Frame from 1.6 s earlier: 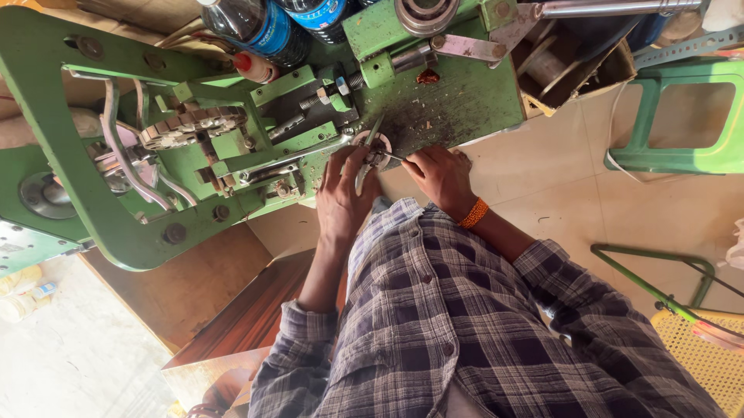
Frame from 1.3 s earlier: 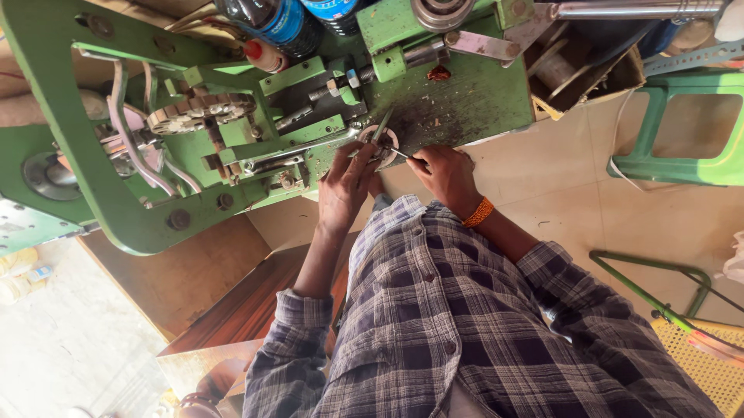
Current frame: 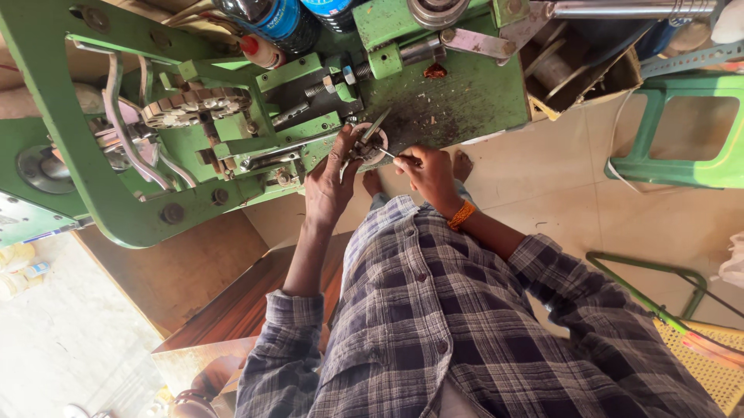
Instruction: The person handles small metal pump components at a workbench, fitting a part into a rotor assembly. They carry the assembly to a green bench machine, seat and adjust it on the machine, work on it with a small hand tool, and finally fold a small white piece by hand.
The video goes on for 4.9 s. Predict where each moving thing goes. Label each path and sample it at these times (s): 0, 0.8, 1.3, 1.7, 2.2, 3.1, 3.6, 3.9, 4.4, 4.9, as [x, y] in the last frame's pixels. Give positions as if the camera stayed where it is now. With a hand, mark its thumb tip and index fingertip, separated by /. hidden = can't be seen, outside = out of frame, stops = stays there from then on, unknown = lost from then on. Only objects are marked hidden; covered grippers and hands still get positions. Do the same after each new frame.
finned metal rotor assembly with round base: [366, 144] [369, 134] [367, 138] [368, 138] [370, 140] [381, 149] [384, 151] stops
metal hex key: [391, 154] [396, 160] [396, 157] [392, 157] [394, 158] [458, 127] [428, 153] [420, 151] [417, 151] [425, 155]
left hand: [357, 161]/[341, 127] [385, 125]/[373, 117] [374, 121]/[366, 112] [374, 120]/[366, 107] [383, 138]/[364, 109] [387, 156]/[380, 134] [387, 160]/[384, 139] [388, 161]/[380, 139] [390, 162]/[390, 137] [393, 160]/[394, 135]
right hand: [398, 160]/[399, 162] [399, 167]/[399, 158] [402, 167]/[405, 161] [397, 163]/[400, 159] [401, 164]/[402, 157] [467, 132]/[462, 123] [441, 157]/[443, 149] [431, 153]/[434, 146] [430, 153]/[433, 148] [443, 169]/[437, 150]

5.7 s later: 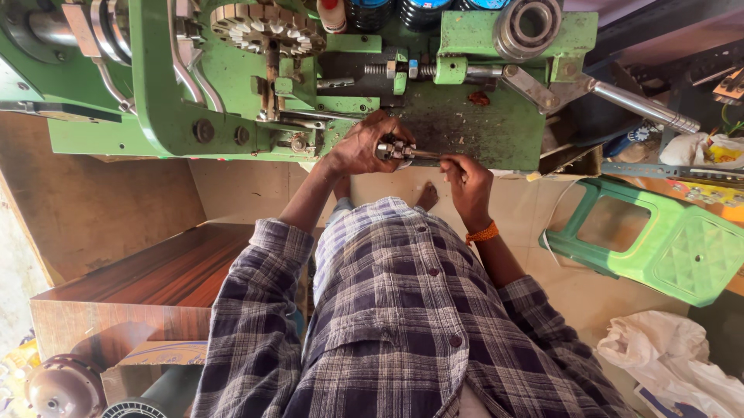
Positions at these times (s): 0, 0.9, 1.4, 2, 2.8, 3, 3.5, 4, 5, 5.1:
finned metal rotor assembly with round base: [398, 150] [394, 150] [389, 152] [370, 150] [371, 140] [377, 146] [394, 153] [393, 152] [372, 135] [374, 133]
metal hex key: [430, 159] [433, 151] [421, 156] [408, 156] hidden hidden hidden [421, 167] hidden hidden
left hand: [399, 162]/[405, 139] [400, 167]/[397, 139] [389, 169]/[392, 141] [363, 158]/[367, 134] [370, 146]/[373, 121] [372, 155]/[377, 135] [388, 167]/[397, 139] [386, 166]/[395, 138] [380, 141]/[388, 113] [379, 142]/[386, 115]
right hand: [444, 161]/[443, 155] [449, 157]/[448, 151] [433, 162]/[435, 156] [415, 160]/[412, 154] [420, 159]/[420, 146] [422, 141]/[425, 152] [474, 157]/[470, 162] [435, 173]/[433, 173] [409, 144]/[402, 153] [415, 145]/[409, 148]

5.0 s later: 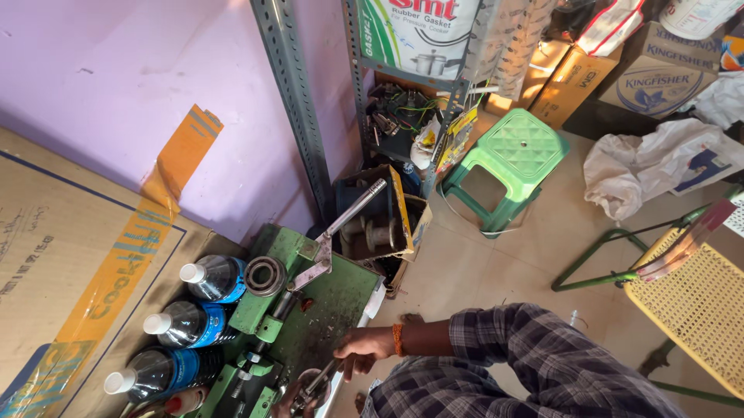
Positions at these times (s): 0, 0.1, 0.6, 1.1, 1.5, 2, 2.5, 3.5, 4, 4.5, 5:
finned metal rotor assembly with round base: [309, 391] [308, 389] [328, 384] [325, 374] [311, 379] [317, 375] [332, 373] [327, 380] [327, 379] [328, 374] [334, 361]
metal hex key: hidden hidden hidden [346, 351] [330, 358] [339, 352] [374, 328] [350, 353] [350, 351] [354, 344] [366, 318]
left hand: [318, 385]/[298, 369] [318, 387]/[299, 371] [339, 390]/[318, 379] [336, 380]/[314, 369] [319, 383]/[297, 369] [321, 378]/[299, 368] [346, 377]/[324, 366] [347, 389]/[318, 365] [347, 385]/[318, 361] [347, 382]/[321, 367] [348, 371]/[321, 356]
right hand: [337, 354]/[342, 363] [337, 352]/[339, 356] [372, 348]/[358, 353] [355, 337]/[348, 338] [340, 346]/[332, 343] [346, 341]/[343, 339] [384, 317]/[378, 315] [359, 341]/[351, 338] [359, 340]/[351, 337] [364, 333]/[356, 333] [375, 304]/[368, 310]

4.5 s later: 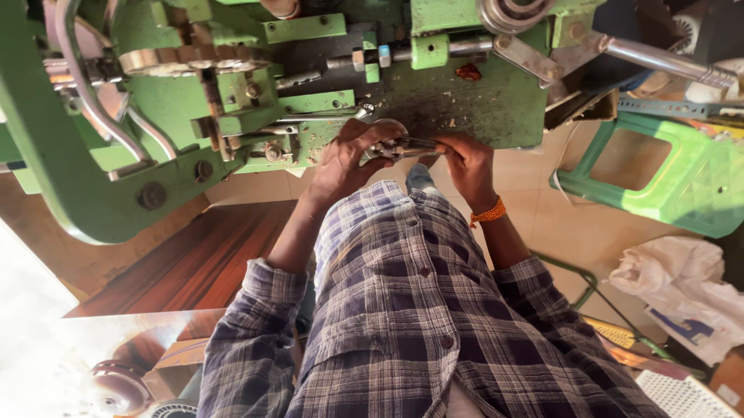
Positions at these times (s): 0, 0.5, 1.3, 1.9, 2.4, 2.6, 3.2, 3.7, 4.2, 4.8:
finned metal rotor assembly with round base: [391, 142] [410, 142] [421, 130] [412, 101] [323, 30] [302, 22] [291, 17] outside [384, 201] [392, 136]
metal hex key: [423, 140] [455, 135] hidden hidden hidden hidden hidden hidden hidden hidden
left hand: [393, 165]/[395, 131] [407, 162]/[407, 124] [417, 149]/[421, 115] [377, 99]/[397, 87] [126, 303]/[147, 296] [105, 220]/[127, 199] [148, 193]/[161, 184] [265, 257]/[255, 255] [357, 234]/[353, 218] [391, 151]/[388, 121]
right hand: [441, 145]/[436, 137] [477, 137]/[465, 133] [487, 114]/[487, 114] [393, 174]/[458, 63] [318, 52]/outside [301, 47]/outside [292, 37]/outside [421, 12]/outside [450, 184]/[366, 175] [451, 98]/[456, 93]

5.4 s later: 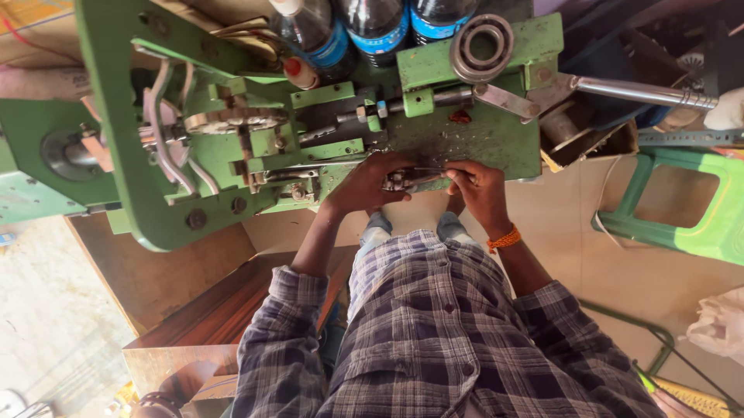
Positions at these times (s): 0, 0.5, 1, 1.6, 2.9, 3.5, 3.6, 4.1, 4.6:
finned metal rotor assembly with round base: [405, 180] [401, 183] [398, 184] [405, 181] [451, 127] [453, 147] [448, 153] [439, 159] [437, 155]
metal hex key: [432, 171] [426, 177] [426, 181] [434, 173] [479, 95] [487, 104] [482, 113] hidden hidden
left hand: [408, 200]/[414, 159] [402, 204]/[410, 169] [399, 205]/[408, 171] [403, 203]/[417, 167] [466, 145]/[468, 113] [461, 171]/[463, 141] [456, 176]/[459, 145] [450, 173]/[446, 142] [446, 173]/[441, 136]
right hand: [452, 173]/[448, 167] [441, 181]/[433, 173] [440, 188]/[434, 202] [453, 184]/[456, 179] [478, 112]/[473, 100] [480, 131]/[484, 118] [472, 139]/[477, 125] [444, 115]/[438, 113] [456, 159]/[446, 147]

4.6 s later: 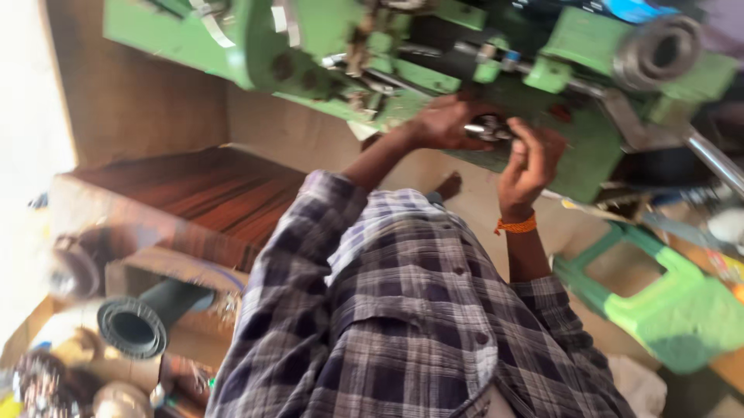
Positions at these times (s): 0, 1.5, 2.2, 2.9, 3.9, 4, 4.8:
finned metal rotor assembly with round base: [491, 129] [482, 134] [475, 135] [479, 139] [467, 139] [466, 145] [469, 137]
metal hex key: hidden [480, 178] [478, 158] [482, 166] [477, 160] [480, 160] [505, 160]
left hand: [486, 150]/[502, 112] [467, 155]/[474, 143] [459, 152]/[481, 118] [473, 158]/[493, 120] [465, 158]/[480, 124] [465, 159]/[477, 124] [461, 151]/[476, 120]
right hand: [518, 140]/[515, 124] [478, 187]/[468, 185] [487, 163]/[471, 168] [486, 174]/[475, 181] [477, 170]/[478, 175] [481, 169]/[487, 175] [505, 164]/[508, 170]

